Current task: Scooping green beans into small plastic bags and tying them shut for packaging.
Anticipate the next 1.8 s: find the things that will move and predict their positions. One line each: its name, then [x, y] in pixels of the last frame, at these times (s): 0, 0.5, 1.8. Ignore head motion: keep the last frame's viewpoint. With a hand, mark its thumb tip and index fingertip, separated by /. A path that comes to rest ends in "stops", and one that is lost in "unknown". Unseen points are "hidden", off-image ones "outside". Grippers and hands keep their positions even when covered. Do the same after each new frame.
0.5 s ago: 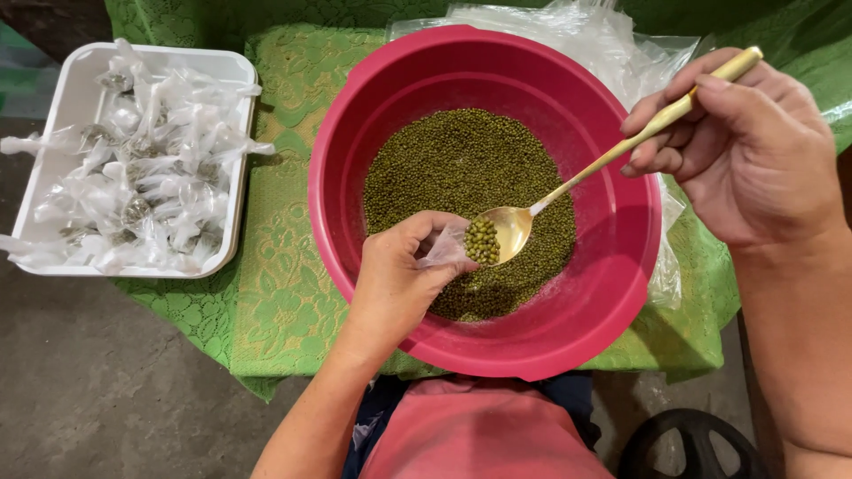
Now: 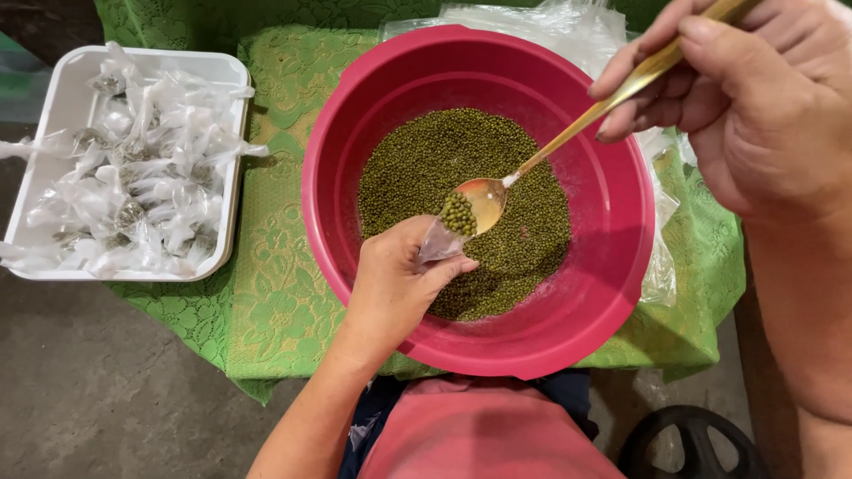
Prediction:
long gold spoon: [575, 129] [609, 101] [621, 73]
left hand: [476, 260]/[445, 266] [471, 262]/[468, 236] [472, 262]/[464, 241]
right hand: [685, 32]/[647, 46] outside/[663, 41] outside/[680, 20]

